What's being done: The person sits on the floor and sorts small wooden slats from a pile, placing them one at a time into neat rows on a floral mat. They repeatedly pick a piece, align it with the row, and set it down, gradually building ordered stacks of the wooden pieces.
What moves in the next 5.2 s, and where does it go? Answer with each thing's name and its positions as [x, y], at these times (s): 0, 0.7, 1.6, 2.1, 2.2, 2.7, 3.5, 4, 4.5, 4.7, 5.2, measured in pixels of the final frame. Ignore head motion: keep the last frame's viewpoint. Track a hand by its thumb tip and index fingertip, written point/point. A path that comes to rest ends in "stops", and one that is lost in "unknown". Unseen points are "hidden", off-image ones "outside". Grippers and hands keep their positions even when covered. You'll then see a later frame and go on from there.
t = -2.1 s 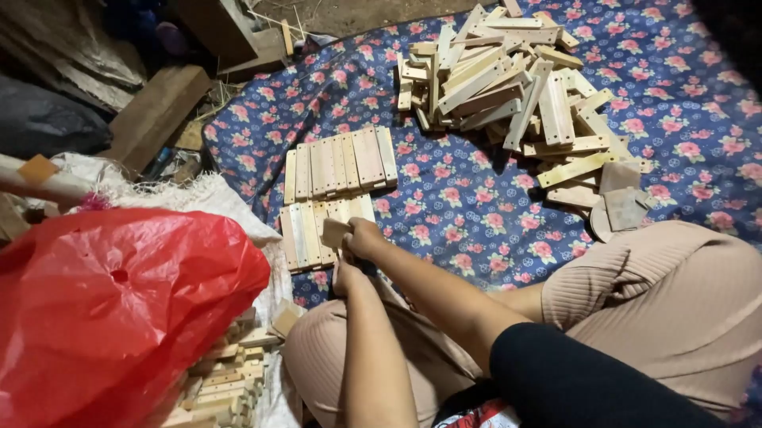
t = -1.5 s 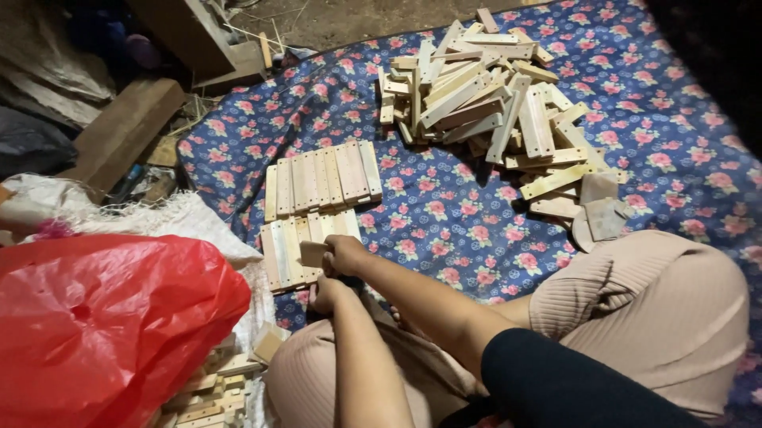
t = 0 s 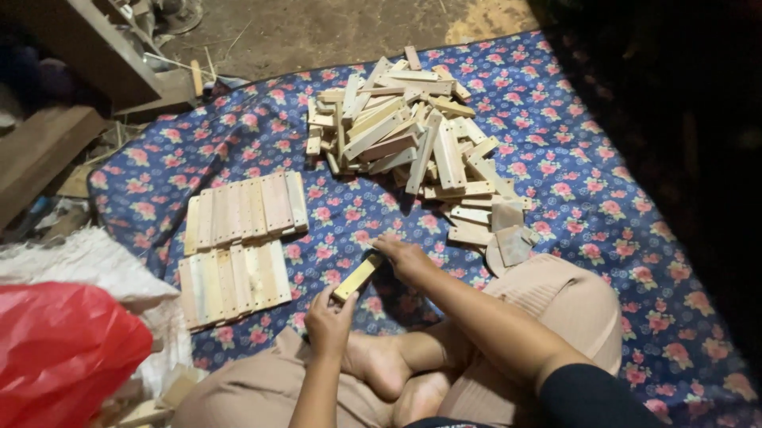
yellowish wooden slat: [358, 276] [344, 278] [346, 276] [346, 275] [342, 275] [357, 268] [355, 267] [353, 265] [348, 266] [347, 268] [357, 270]
small tan sandpaper piece: [377, 247] [359, 256] [363, 254] [363, 247] [353, 257] [322, 281] [334, 264] [324, 278] [346, 255] [357, 247] [330, 285]
left hand: [354, 297]/[337, 287] [343, 297]/[324, 283] [340, 299]/[324, 283] [341, 295]/[326, 281] [340, 295]/[325, 281] [330, 294]/[330, 286] [342, 291]/[330, 277] [329, 289]/[326, 289] [341, 290]/[326, 275] [346, 287]/[330, 272] [337, 293]/[330, 288]
right hand: [398, 259]/[374, 241] [342, 266]/[348, 275] [363, 256]/[355, 263] [376, 270]/[367, 245] [342, 263]/[342, 253] [332, 309]/[318, 283] [340, 270]/[332, 263] [329, 310]/[320, 283] [345, 266]/[347, 256] [361, 250]/[348, 252] [339, 314]/[331, 287]

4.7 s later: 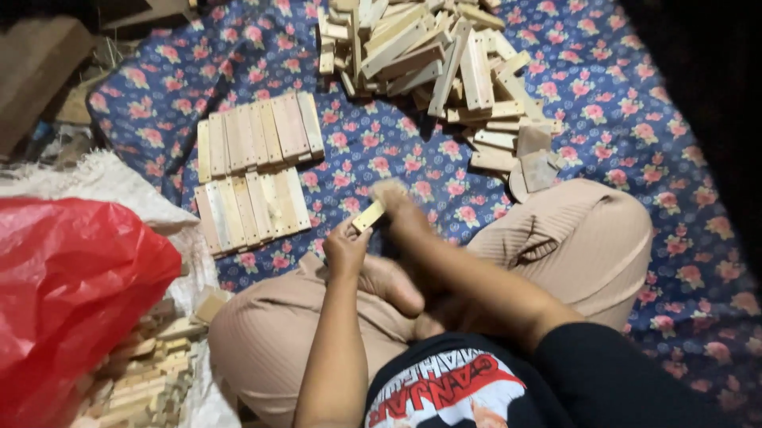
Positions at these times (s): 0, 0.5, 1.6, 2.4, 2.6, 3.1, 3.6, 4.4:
small tan sandpaper piece: [385, 190] [356, 229] [396, 185] [391, 191] [374, 203] [365, 216] [358, 216] [396, 182]
left hand: [372, 231]/[355, 217] [362, 238]/[355, 232] [373, 237]/[356, 222] stops
right hand: [389, 194]/[374, 196] [366, 257]/[358, 231] [402, 214]/[393, 187] [396, 194]/[386, 206] [378, 206]/[366, 209] [371, 227]/[363, 220] [364, 259]/[359, 223] [415, 208]/[395, 185]

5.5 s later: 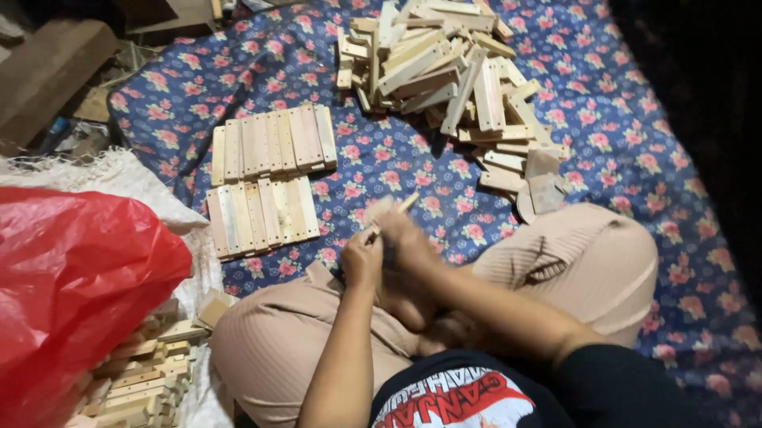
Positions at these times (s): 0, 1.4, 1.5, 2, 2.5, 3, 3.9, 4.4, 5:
small tan sandpaper piece: [380, 210] [367, 214] [396, 188] [411, 187] [378, 213] [382, 205] [380, 220] [398, 193] [413, 180]
left hand: [379, 237]/[377, 232] [374, 236]/[372, 233] [382, 233]/[376, 225] [380, 236]/[377, 221] [370, 229]/[367, 219] [363, 225]/[366, 217] [370, 223]/[371, 216] [368, 223]/[368, 215] [372, 217]/[375, 210]
right hand: [391, 229]/[376, 218] [375, 260]/[370, 222] [391, 193]/[389, 196] [426, 208]/[412, 193] [379, 263]/[374, 220] [387, 219]/[381, 212] [383, 260]/[380, 225] [402, 217]/[398, 201] [408, 207]/[410, 194]

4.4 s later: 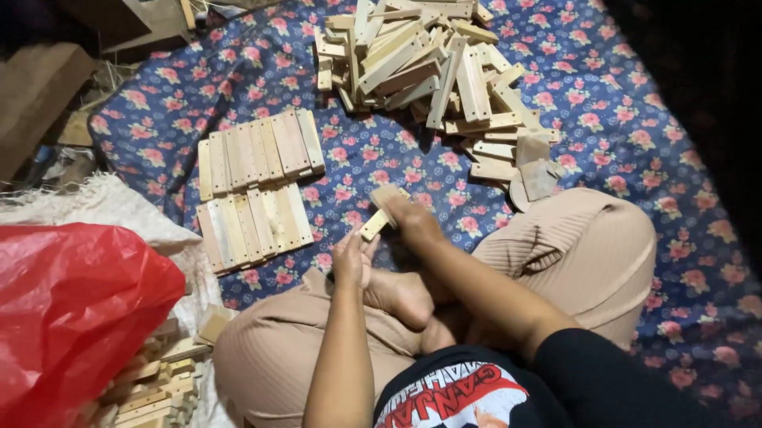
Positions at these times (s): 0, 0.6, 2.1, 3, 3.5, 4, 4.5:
yellowish wooden slat: [381, 219] [384, 211] [387, 215] [383, 222] [319, 221] [288, 235] hidden
small tan sandpaper piece: [386, 196] [400, 181] [404, 188] [395, 190] [360, 208] [297, 235] [343, 221]
left hand: [357, 230]/[358, 221] [362, 223]/[364, 215] [384, 235]/[375, 229] [379, 244]/[373, 238] [315, 248]/[318, 249] [289, 256]/[292, 265] [292, 259]/[292, 266]
right hand: [392, 220]/[387, 204] [398, 209]/[399, 195] [407, 203]/[401, 184] [398, 187]/[387, 196] [350, 209]/[364, 224] [291, 250]/[289, 235] [338, 237]/[336, 226]

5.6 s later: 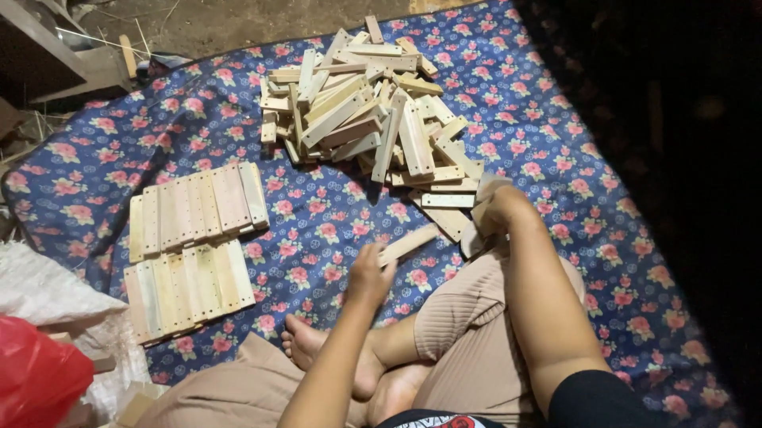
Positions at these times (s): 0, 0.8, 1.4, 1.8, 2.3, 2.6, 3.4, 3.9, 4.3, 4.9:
pale beige wooden slat: [406, 245] [334, 293] [310, 306] [312, 306] [310, 305] [306, 308] [299, 293] [304, 293] [304, 289] [298, 299]
small tan sandpaper piece: hidden [295, 323] [331, 275] [325, 272] [335, 263] [318, 282] [281, 311] [287, 300] [278, 300] [322, 254]
worn grey-brown sandpaper sheet: [489, 188] [484, 215] stops
left hand: [394, 263]/[387, 250] [325, 310]/[317, 304] [323, 313]/[306, 299] [325, 311]/[311, 298] [325, 310]/[308, 293] [319, 313]/[303, 297] [299, 307]/[295, 300] [303, 313]/[302, 312] [304, 307]/[298, 300] [314, 310]/[299, 297]
right hand: [489, 215]/[489, 211] [299, 336]/[294, 325] [310, 290]/[320, 275] [320, 287]/[320, 275] [341, 280]/[331, 262] [316, 288]/[306, 285] [307, 328]/[277, 315] [292, 316]/[284, 306] [293, 324]/[276, 308] [334, 276]/[319, 259]

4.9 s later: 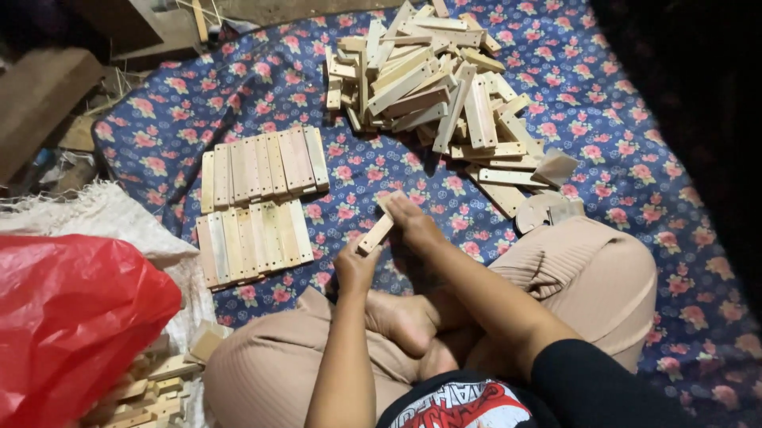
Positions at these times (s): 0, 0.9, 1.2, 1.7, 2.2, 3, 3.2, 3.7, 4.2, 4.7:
small tan sandpaper piece: [391, 201] [398, 197] [365, 234] [382, 216] [372, 223] [397, 205] [374, 228] [385, 214] [402, 201] [372, 221]
left hand: [380, 251]/[367, 238] [383, 250]/[370, 236] [367, 248]/[368, 250] [374, 245]/[365, 240] [374, 245]/[368, 239] [380, 246]/[370, 240] [375, 249]/[371, 246] [378, 249]/[371, 250] [382, 247]/[374, 235] [369, 234]/[357, 224]
right hand: [399, 223]/[388, 205] [397, 219]/[389, 203] [370, 246]/[358, 244] [386, 212]/[380, 231] [387, 244]/[369, 228] [403, 207]/[392, 213] [389, 261]/[373, 236] [395, 216]/[381, 230] [409, 220]/[399, 204] [383, 233]/[375, 222]

